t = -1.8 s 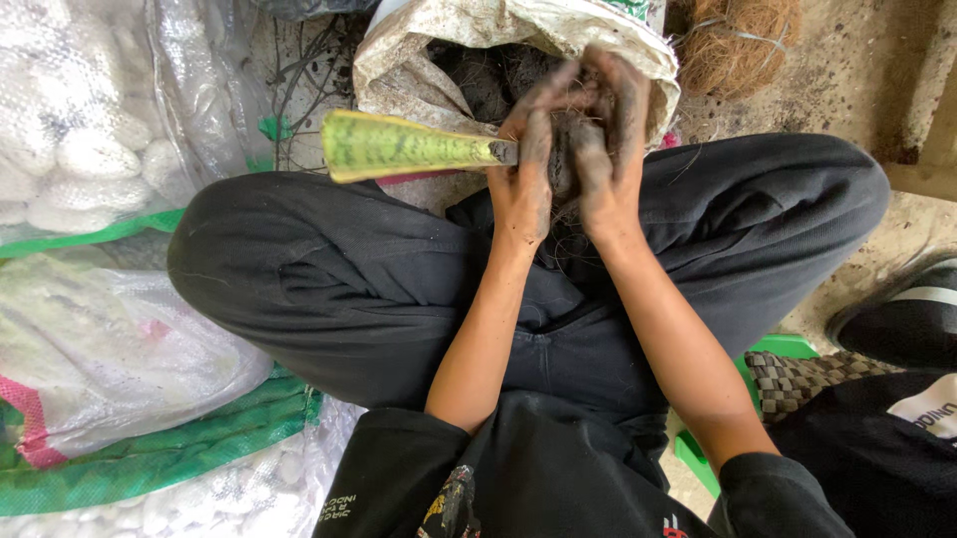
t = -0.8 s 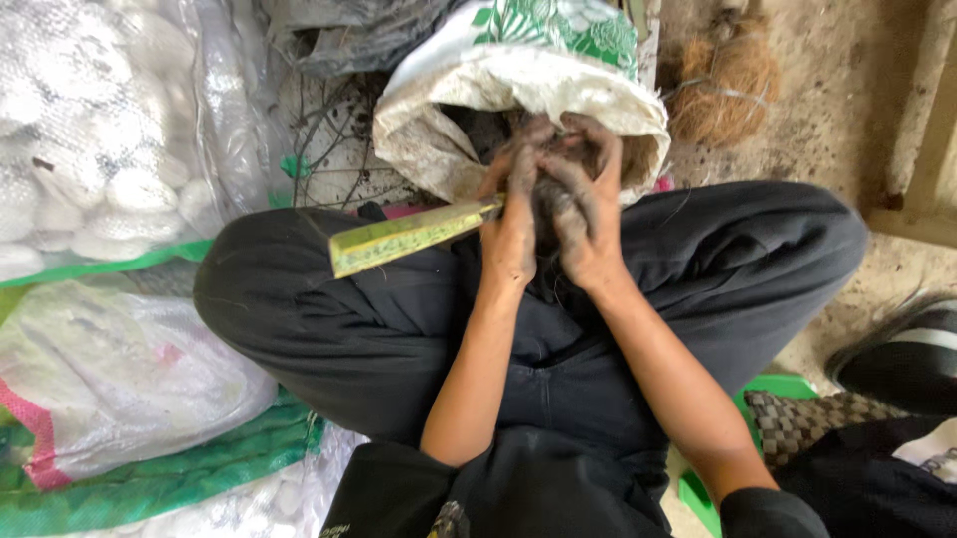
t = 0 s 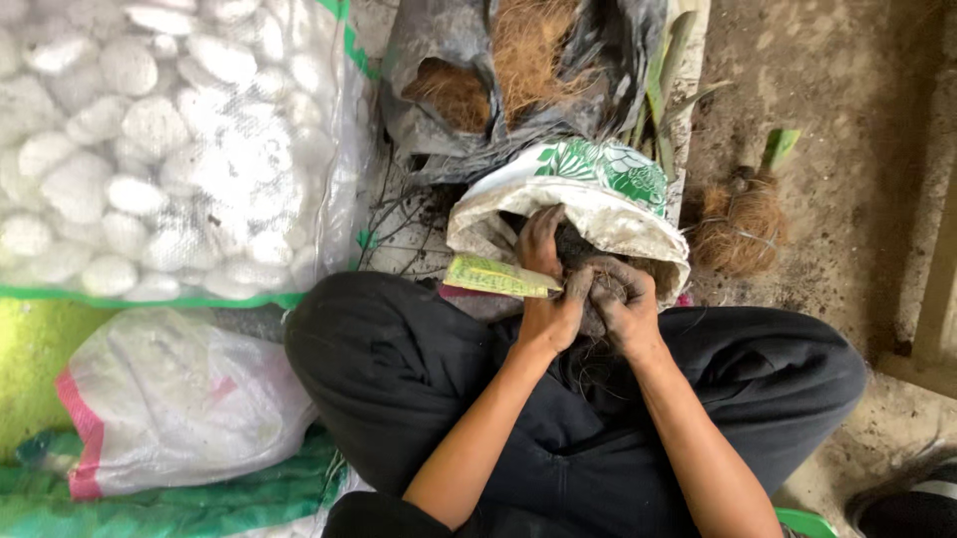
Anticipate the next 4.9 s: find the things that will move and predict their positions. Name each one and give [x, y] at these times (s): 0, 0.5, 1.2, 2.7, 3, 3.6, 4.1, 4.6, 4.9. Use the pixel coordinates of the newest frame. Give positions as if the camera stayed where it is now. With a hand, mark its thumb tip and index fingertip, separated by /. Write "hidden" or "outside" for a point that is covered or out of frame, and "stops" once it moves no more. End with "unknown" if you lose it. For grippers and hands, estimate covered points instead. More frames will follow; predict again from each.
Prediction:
snake plant cutting with soil ball: [586, 296] [581, 276] [602, 284] [595, 299] [590, 297] [587, 294] [586, 304] [573, 294] [584, 300]
left hand: [590, 266]/[555, 210] [570, 245]/[571, 240] [582, 263]/[543, 207] [605, 273]/[606, 272] [573, 282]/[568, 233] [602, 276]/[605, 272] [562, 304]/[533, 217] [560, 262]/[567, 259] [591, 272]/[568, 230]
right hand: [593, 291]/[582, 266] [609, 299]/[600, 244] [608, 289]/[600, 271] [641, 283]/[635, 230] [612, 322]/[595, 244] [609, 304]/[623, 233] [582, 311]/[569, 277] [590, 296]/[586, 243] [619, 314]/[595, 244]

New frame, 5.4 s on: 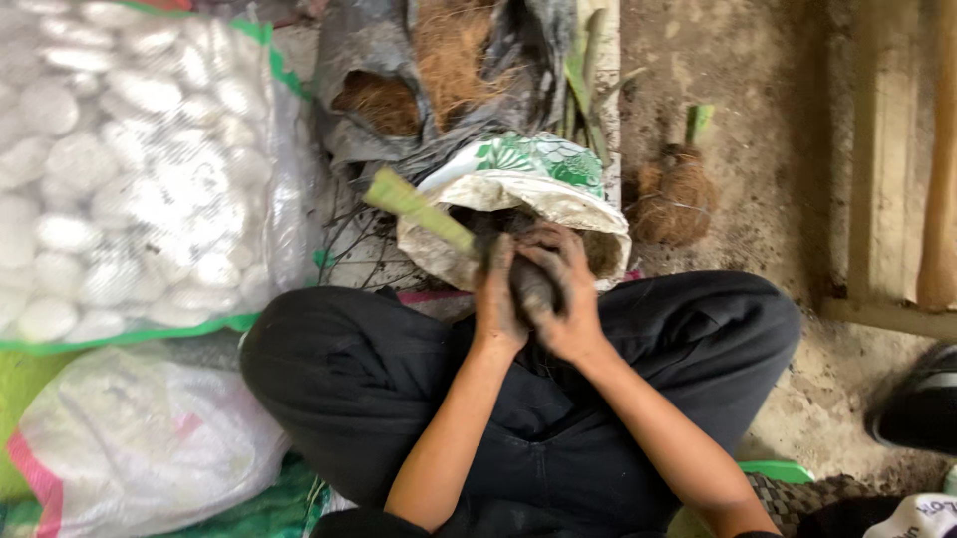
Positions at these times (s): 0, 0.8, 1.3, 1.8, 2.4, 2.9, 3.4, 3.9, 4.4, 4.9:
snake plant cutting with soil ball: [525, 278] [531, 284] [546, 299] [532, 282] [538, 294] [523, 294] [541, 305] [529, 291] [537, 288] [534, 284]
left hand: [500, 246]/[521, 238] [519, 254]/[526, 237] [546, 284]/[549, 261] [520, 258]/[526, 236] [511, 258]/[488, 209] [502, 259]/[513, 259] [538, 267]/[530, 222] [502, 257]/[528, 251] [494, 253]/[501, 216] [493, 260]/[517, 217]
right hand: [524, 295]/[526, 251] [534, 289]/[531, 256] [620, 295]/[555, 229] [536, 286]/[534, 247] [533, 293]/[520, 260] [519, 315]/[523, 244] [544, 284]/[524, 267] [569, 311]/[544, 238] [540, 278]/[538, 258] [605, 253]/[555, 226]

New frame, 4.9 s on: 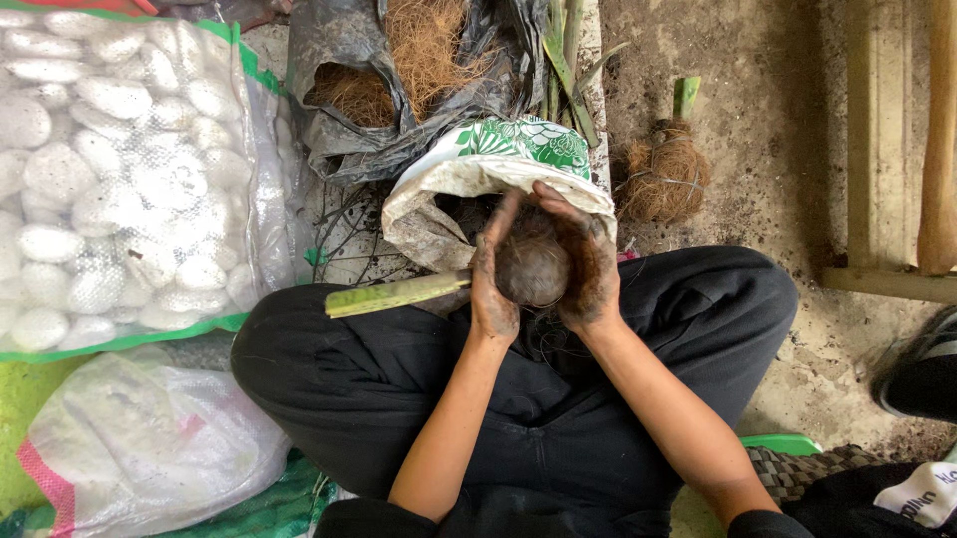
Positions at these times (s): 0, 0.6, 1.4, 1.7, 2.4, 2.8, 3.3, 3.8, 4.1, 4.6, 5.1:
left hand: [484, 249]/[507, 204] [509, 245]/[531, 216] [497, 231]/[499, 192] [502, 247]/[522, 216] [507, 233]/[519, 203] [466, 227]/[516, 206] [479, 226]/[515, 213] [463, 242]/[507, 204] [433, 227]/[493, 206] [544, 272]/[536, 212] [545, 269]/[537, 219]
right hand: [594, 234]/[544, 211] [543, 272]/[539, 253] [538, 268]/[531, 242] [564, 283]/[528, 225] [544, 248]/[520, 242] [515, 302]/[513, 269] [511, 293]/[506, 261] [527, 277]/[513, 248] [499, 324]/[497, 271] [575, 247]/[551, 235] [557, 276]/[570, 220]

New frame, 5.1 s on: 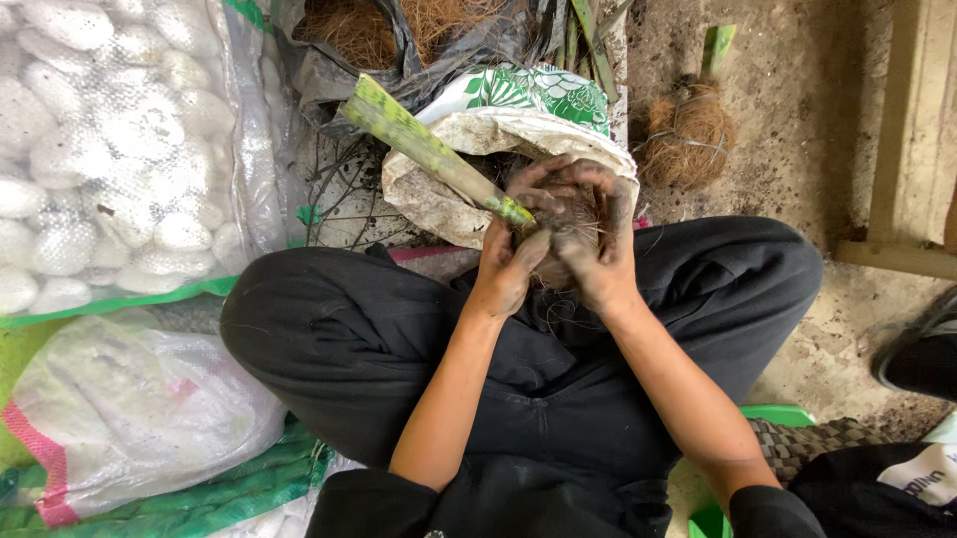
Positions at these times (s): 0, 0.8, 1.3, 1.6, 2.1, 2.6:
snake plant cutting with soil ball: [553, 239] [534, 239] [472, 218] [484, 219] [494, 220] [516, 239]
left hand: [554, 237]/[548, 182] [511, 206]/[533, 198] [441, 186]/[451, 179] [469, 184]/[468, 179] [487, 182]/[486, 175] [548, 218]/[531, 185]
right hand: [567, 244]/[583, 184] [570, 259]/[567, 181] [522, 220]/[549, 154] [522, 194]/[537, 152] [611, 158]/[598, 134] [581, 193]/[606, 153]

